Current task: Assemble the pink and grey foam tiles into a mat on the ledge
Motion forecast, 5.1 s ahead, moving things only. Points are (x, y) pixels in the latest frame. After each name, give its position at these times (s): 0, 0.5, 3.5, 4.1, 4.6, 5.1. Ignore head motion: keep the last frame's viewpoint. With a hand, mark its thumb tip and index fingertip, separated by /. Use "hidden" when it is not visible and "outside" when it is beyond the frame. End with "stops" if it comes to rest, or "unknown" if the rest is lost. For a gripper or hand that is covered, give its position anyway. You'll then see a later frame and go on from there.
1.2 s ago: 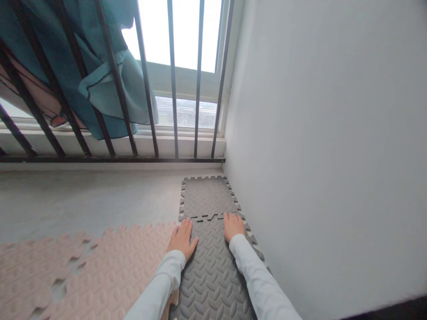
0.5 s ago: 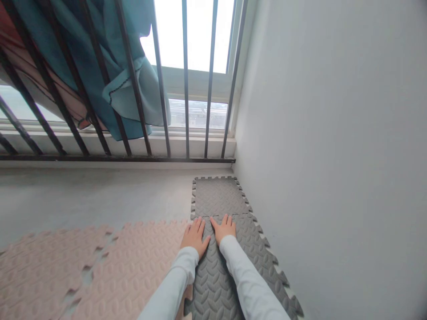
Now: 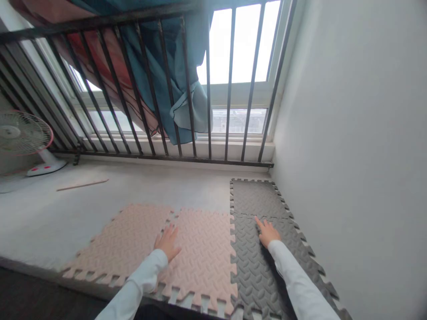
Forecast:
pink foam tile: (127, 242) (123, 241) (120, 226) (200, 197) (207, 193) (208, 193)
left hand: (177, 247)/(177, 228) (141, 277)/(139, 251) (135, 230)/(142, 225) (218, 214)/(221, 206) (225, 214)/(227, 206) (227, 211)/(227, 206)
right hand: (264, 234)/(255, 217) (232, 291)/(236, 267) (245, 298)/(242, 277) (249, 261)/(258, 246) (244, 259)/(256, 245) (247, 260)/(257, 245)

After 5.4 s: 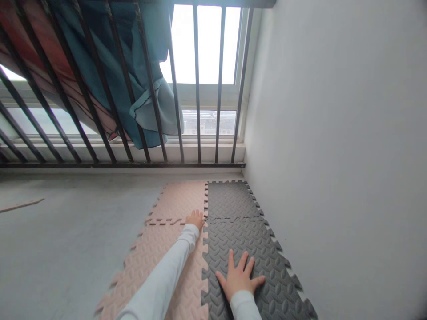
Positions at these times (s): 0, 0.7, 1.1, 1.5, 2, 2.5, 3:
left hand: (202, 222)/(203, 214) (204, 222)/(202, 214) (207, 228)/(200, 216) (197, 230)/(190, 217) (186, 231)/(184, 220) (173, 230)/(171, 220) (168, 230)/(165, 221)

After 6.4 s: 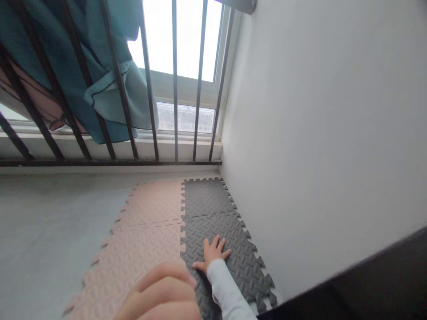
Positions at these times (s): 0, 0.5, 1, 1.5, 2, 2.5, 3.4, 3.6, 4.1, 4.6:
grey foam tile: (220, 253) (220, 253) (220, 253) (220, 254) (220, 255) (224, 264) stops
pink foam tile: (139, 258) (139, 258) (139, 258) (133, 278) (133, 280) (127, 291) stops
right hand: (193, 266)/(205, 240) (219, 286)/(217, 268) (231, 309)/(227, 293) outside/(216, 314) (212, 319)/(211, 301) outside/(215, 308) (194, 307)/(214, 275) (195, 306)/(213, 274) (196, 307)/(213, 274) (204, 302)/(214, 278)

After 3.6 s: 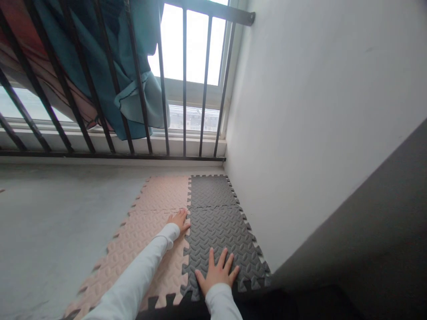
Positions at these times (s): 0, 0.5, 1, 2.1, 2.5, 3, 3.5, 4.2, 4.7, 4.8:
left hand: (188, 225)/(188, 212) (184, 225)/(183, 212) (169, 247)/(170, 236) (170, 306)/(182, 267) (170, 306)/(182, 267) (169, 302)/(180, 269) (170, 302)/(179, 268) (170, 298)/(179, 268) (176, 305)/(179, 270) (184, 290)/(180, 269)
right hand: (196, 270)/(212, 249) (196, 269)/(212, 249) (203, 266)/(213, 252) (200, 287)/(206, 264) (195, 292)/(204, 266) (187, 300)/(202, 264) (189, 295)/(202, 268) (192, 287)/(205, 263) (199, 287)/(206, 267) (199, 286)/(205, 267)

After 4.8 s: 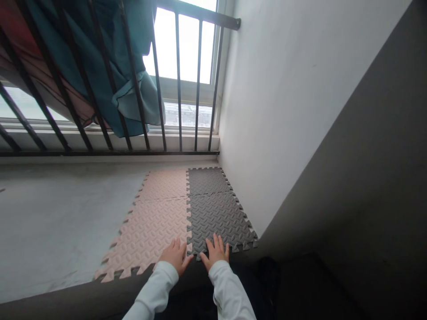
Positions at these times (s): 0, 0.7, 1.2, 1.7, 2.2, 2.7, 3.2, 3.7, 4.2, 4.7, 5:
left hand: (190, 255)/(185, 242) (183, 209)/(180, 200) (189, 202)/(186, 197) (193, 198)/(191, 192) (200, 202)/(196, 195) (166, 204)/(160, 198) unknown
right hand: (202, 251)/(206, 239) (202, 243)/(208, 232) (201, 241)/(207, 231) (200, 240)/(207, 231) (200, 240)/(206, 231) (202, 240)/(207, 231) (202, 240)/(207, 231) (200, 240)/(206, 231) stops

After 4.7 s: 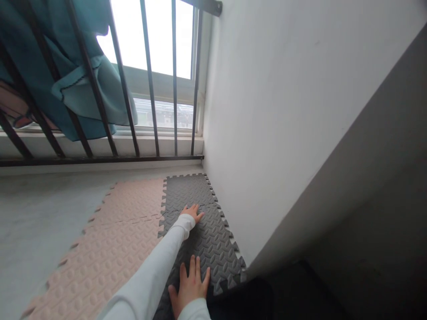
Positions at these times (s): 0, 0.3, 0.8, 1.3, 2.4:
left hand: (202, 214)/(198, 207) (203, 216)/(199, 205) (213, 216)/(210, 205) (223, 213)/(216, 204) (169, 218)/(164, 212)
right hand: (170, 283)/(182, 261) (170, 283)/(182, 261) (174, 278)/(181, 261) (185, 266)/(180, 255) (177, 276)/(182, 262)

